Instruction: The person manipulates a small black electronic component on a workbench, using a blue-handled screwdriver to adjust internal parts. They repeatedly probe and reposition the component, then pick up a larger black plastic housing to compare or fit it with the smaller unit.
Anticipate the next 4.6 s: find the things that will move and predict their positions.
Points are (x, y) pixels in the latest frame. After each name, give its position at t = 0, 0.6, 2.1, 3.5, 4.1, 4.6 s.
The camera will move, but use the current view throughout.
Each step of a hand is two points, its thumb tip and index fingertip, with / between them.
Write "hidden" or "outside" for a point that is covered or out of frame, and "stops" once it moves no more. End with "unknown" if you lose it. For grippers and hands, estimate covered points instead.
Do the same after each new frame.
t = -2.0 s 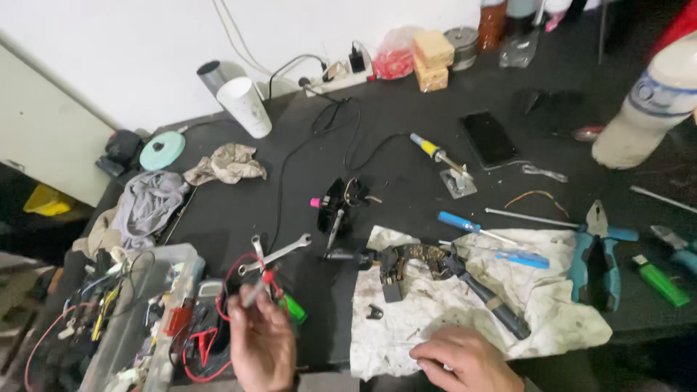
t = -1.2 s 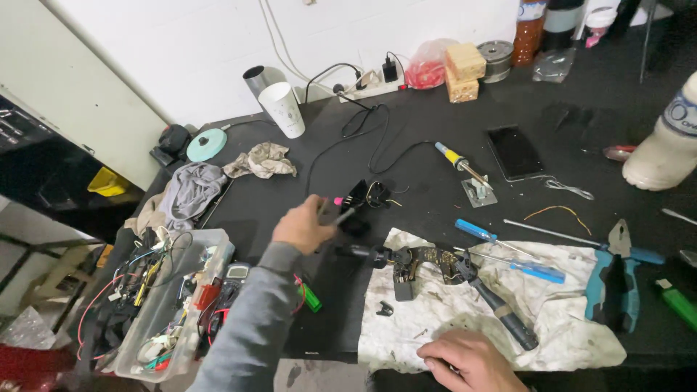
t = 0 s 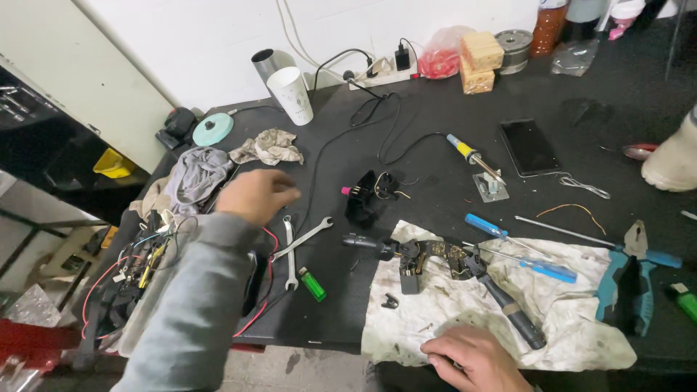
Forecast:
left hand: (296, 196)/(290, 188) (377, 174)/(373, 171) (371, 316)/(361, 317) (373, 334)/(359, 332) (379, 319)/(372, 308) (380, 308)/(380, 288)
right hand: (432, 359)/(430, 350) (435, 368)/(432, 359) (431, 366)/(427, 353) outside unknown

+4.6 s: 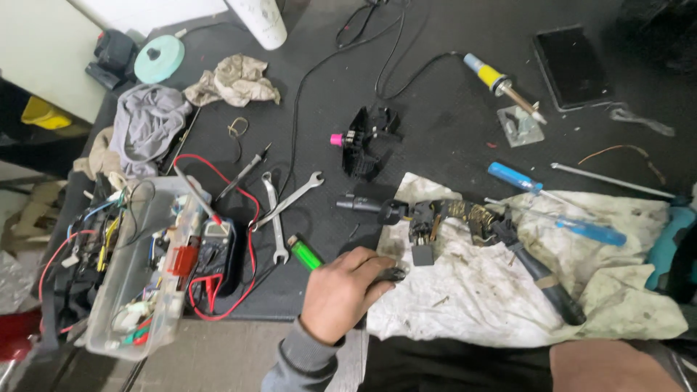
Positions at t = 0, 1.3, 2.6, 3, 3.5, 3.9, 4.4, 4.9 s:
small black plastic clip: (393, 274) (412, 194) (411, 182) (407, 176) (420, 187) (440, 169) (441, 168) (427, 187)
left hand: (392, 287)/(391, 263) (398, 207)/(403, 182) (412, 196)/(408, 165) (406, 191)/(407, 162) (408, 186)/(408, 165) (402, 193)/(396, 155) (400, 188)/(396, 162) (392, 216)/(397, 162)

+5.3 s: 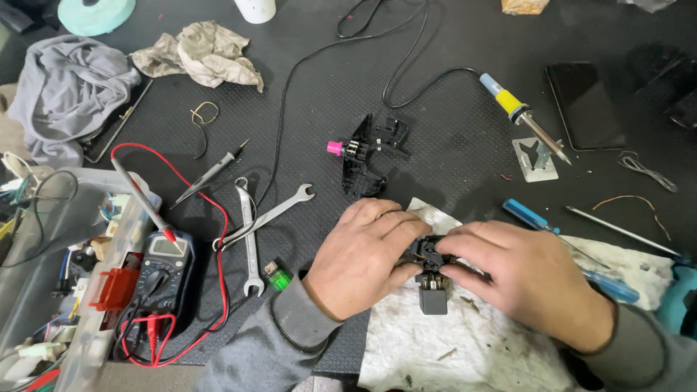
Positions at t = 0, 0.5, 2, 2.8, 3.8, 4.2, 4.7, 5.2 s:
left hand: (414, 270)/(426, 227) (422, 264)/(426, 240) (422, 262)/(425, 242) (425, 268)/(425, 242) (426, 264)/(427, 248) (427, 265)/(425, 250) (426, 267)/(423, 252) (425, 267)/(418, 250)
right hand: (447, 276)/(443, 249) (442, 275)/(437, 250) (455, 274)/(442, 257) (455, 277)/(440, 257) (457, 276)/(442, 256) (456, 276)/(442, 256) (439, 281)/(439, 264) (438, 278)/(433, 263)

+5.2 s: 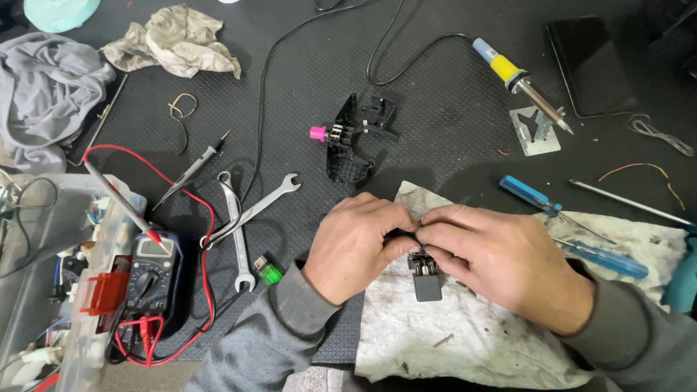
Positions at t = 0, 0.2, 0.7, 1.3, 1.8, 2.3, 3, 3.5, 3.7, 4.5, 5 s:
small black plastic clip: (417, 236) (418, 236) (420, 235) (420, 234) (421, 234) (430, 238) (431, 242) (429, 239) (431, 238) (424, 241) (423, 237)
right hand: (431, 258)/(426, 242) (432, 257)/(424, 240) (430, 257)/(426, 238) (433, 258)/(429, 241) (433, 258)/(430, 242) (431, 260)/(428, 233) (430, 261)/(433, 238) (445, 257)/(439, 227) (448, 251)/(441, 226) (430, 259)/(434, 239) (430, 259)/(431, 238)

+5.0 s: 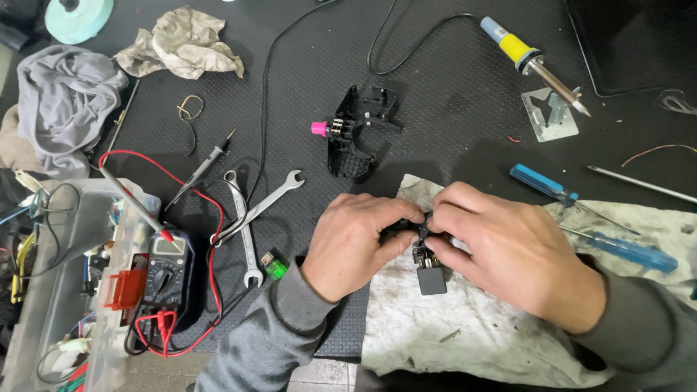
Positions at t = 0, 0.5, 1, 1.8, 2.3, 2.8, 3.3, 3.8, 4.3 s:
left hand: (413, 238)/(415, 218) (413, 242)/(415, 221) (411, 243)/(412, 219) (418, 226)/(410, 218) (413, 221)/(407, 213) (414, 227)/(410, 213) (415, 231)/(416, 213) stops
right hand: (432, 250)/(433, 228) (425, 248)/(437, 223) (430, 253)/(435, 222) (439, 234)/(436, 216) (450, 229)/(437, 213) (455, 222)/(440, 216) (453, 219)/(442, 220) (452, 222)/(441, 222) (445, 233)/(440, 223)

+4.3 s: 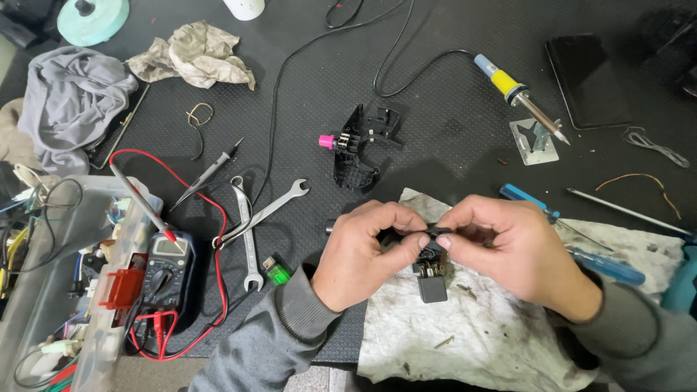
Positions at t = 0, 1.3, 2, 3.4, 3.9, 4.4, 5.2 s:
small black plastic clip: (435, 232) (429, 258) (430, 244) (439, 225) (423, 233) (420, 233) (431, 238)
left hand: (423, 242)/(419, 228) (421, 253)/(423, 242) (418, 240)/(421, 230) (372, 209)/(372, 205) (391, 252)/(396, 237) (393, 262)/(397, 249) (395, 262)/(400, 247)
right hand: (446, 244)/(441, 234) (442, 266)/(437, 258) (440, 254)/(437, 246) (460, 223)/(451, 228) (441, 245)/(433, 227) (437, 264)/(431, 244) (434, 257)/(440, 234)

